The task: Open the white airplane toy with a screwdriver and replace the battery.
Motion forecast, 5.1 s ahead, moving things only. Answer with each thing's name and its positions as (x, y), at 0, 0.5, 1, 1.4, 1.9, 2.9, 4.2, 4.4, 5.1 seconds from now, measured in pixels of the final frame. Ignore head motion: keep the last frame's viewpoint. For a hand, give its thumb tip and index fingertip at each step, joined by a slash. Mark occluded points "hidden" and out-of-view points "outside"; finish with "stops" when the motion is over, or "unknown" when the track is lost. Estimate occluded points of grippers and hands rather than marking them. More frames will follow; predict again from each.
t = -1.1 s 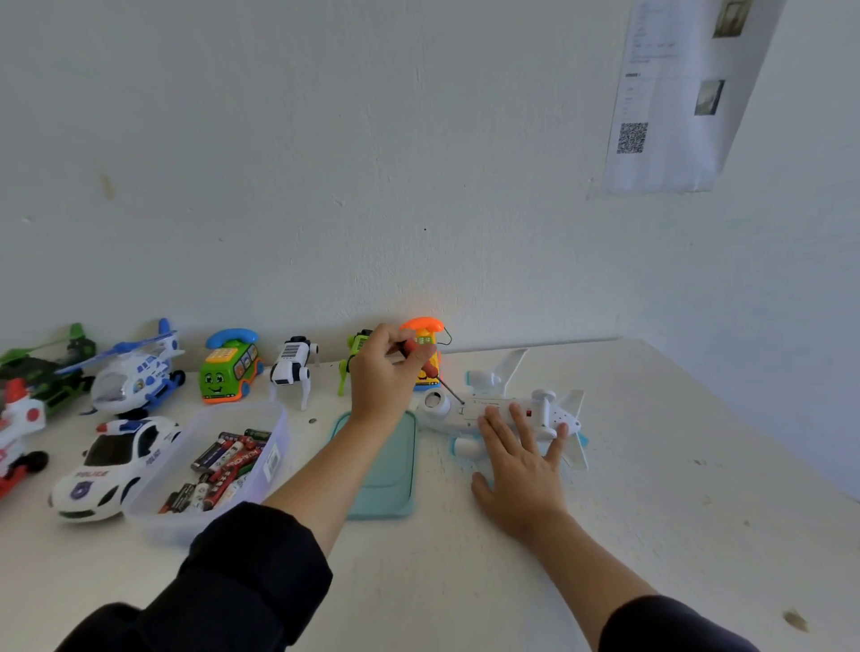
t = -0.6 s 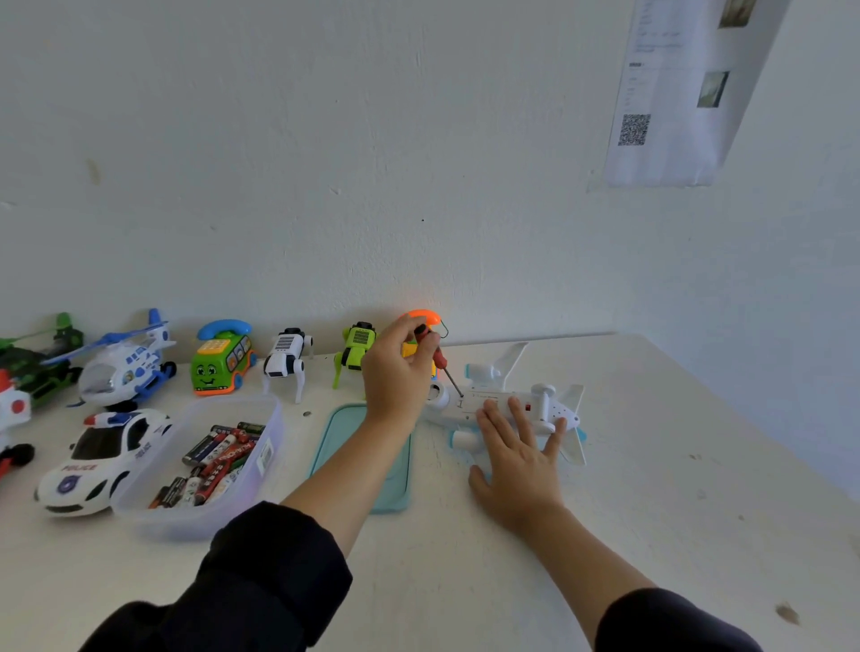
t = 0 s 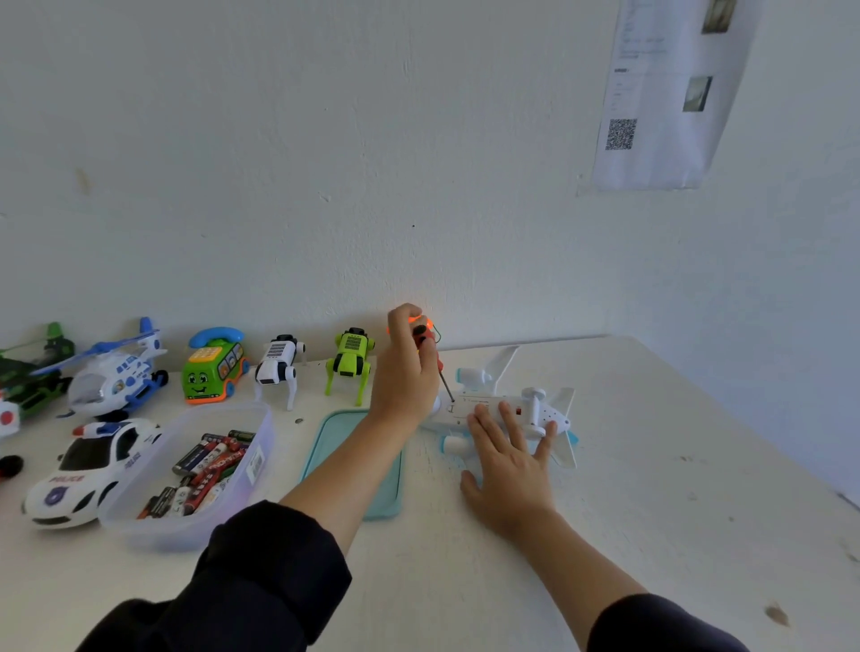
red-handled screwdriver: (437, 364) (438, 364) (407, 378) (396, 385) (394, 385) (293, 462) (293, 462) (293, 462) (257, 454)
white toy airplane: (486, 413) (486, 413) (486, 413) (486, 413) (486, 413) (493, 416) (503, 359) stops
left hand: (423, 333)/(422, 316) (435, 334)/(433, 324) (394, 352)/(390, 360) (371, 360)/(372, 370) (369, 363)/(372, 370) (399, 455)/(429, 403) (489, 354)/(494, 362) (484, 360)/(481, 369) (287, 464)/(290, 456)
right hand: (466, 476)/(479, 425) (467, 472)/(478, 428) (467, 471)/(480, 429) (467, 470)/(479, 419) (468, 470)/(481, 425) (596, 422)/(618, 401) (599, 411)/(623, 394) (601, 413)/(622, 398) (482, 424)/(486, 436)

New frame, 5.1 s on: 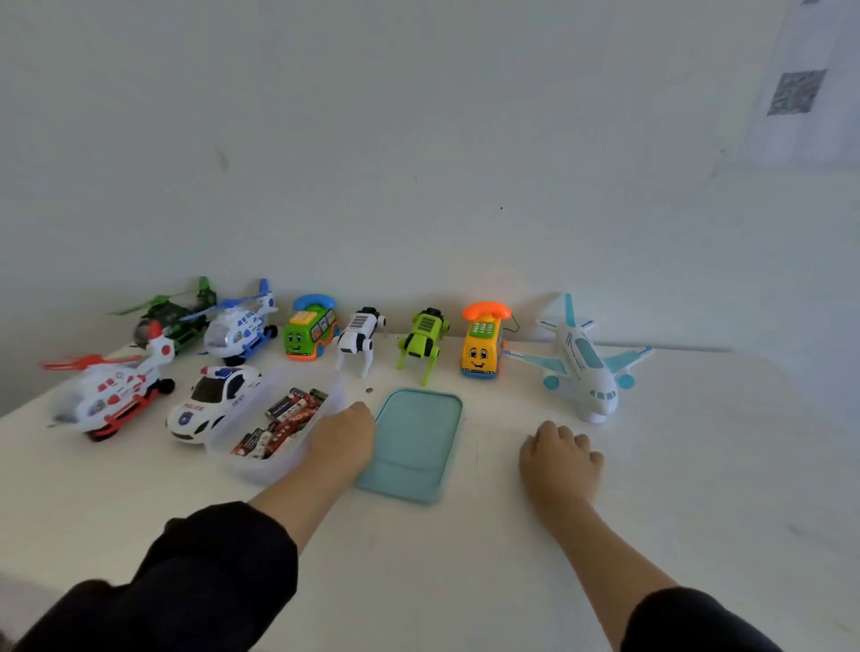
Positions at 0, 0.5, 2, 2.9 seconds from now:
red-handled screwdriver: (327, 415) (308, 406) hidden hidden
teal plastic lid: (411, 442) (432, 443) (306, 410) (326, 438)
clear plastic box of batteries: (275, 426) (275, 426) (261, 444) (284, 469)
left hand: (348, 430)/(353, 423) (316, 378)/(317, 372) (247, 389)/(262, 378) (305, 376)/(293, 389)
right hand: (538, 431)/(542, 444) (469, 423)/(471, 423) (338, 402)/(341, 404) (363, 387)/(360, 398)

